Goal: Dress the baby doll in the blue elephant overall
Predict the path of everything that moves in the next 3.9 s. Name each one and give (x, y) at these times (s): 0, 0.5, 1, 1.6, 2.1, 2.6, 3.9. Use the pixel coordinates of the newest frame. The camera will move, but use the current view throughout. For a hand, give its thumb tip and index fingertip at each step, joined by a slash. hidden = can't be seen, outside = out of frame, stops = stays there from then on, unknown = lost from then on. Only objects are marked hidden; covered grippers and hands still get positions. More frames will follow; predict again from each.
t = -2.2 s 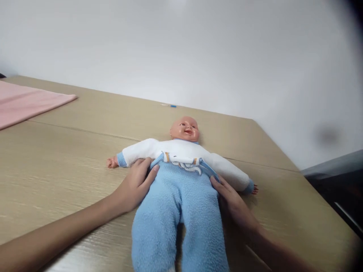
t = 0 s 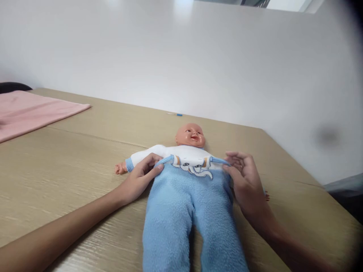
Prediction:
blue elephant overall: (192, 208) (189, 203) (188, 200) (183, 204) (185, 203) (182, 200) (181, 197)
left hand: (165, 164)/(165, 167) (161, 166)/(159, 168) (161, 180)/(162, 178) (147, 158)/(148, 158) (150, 146)/(148, 149) (158, 149)/(154, 151) (175, 149)/(174, 146)
right hand: (224, 165)/(227, 159) (157, 163)/(149, 156) (165, 146)/(161, 137) (163, 151)/(154, 149) (161, 150)/(167, 152) (174, 141)/(180, 144) (181, 139)/(184, 145)

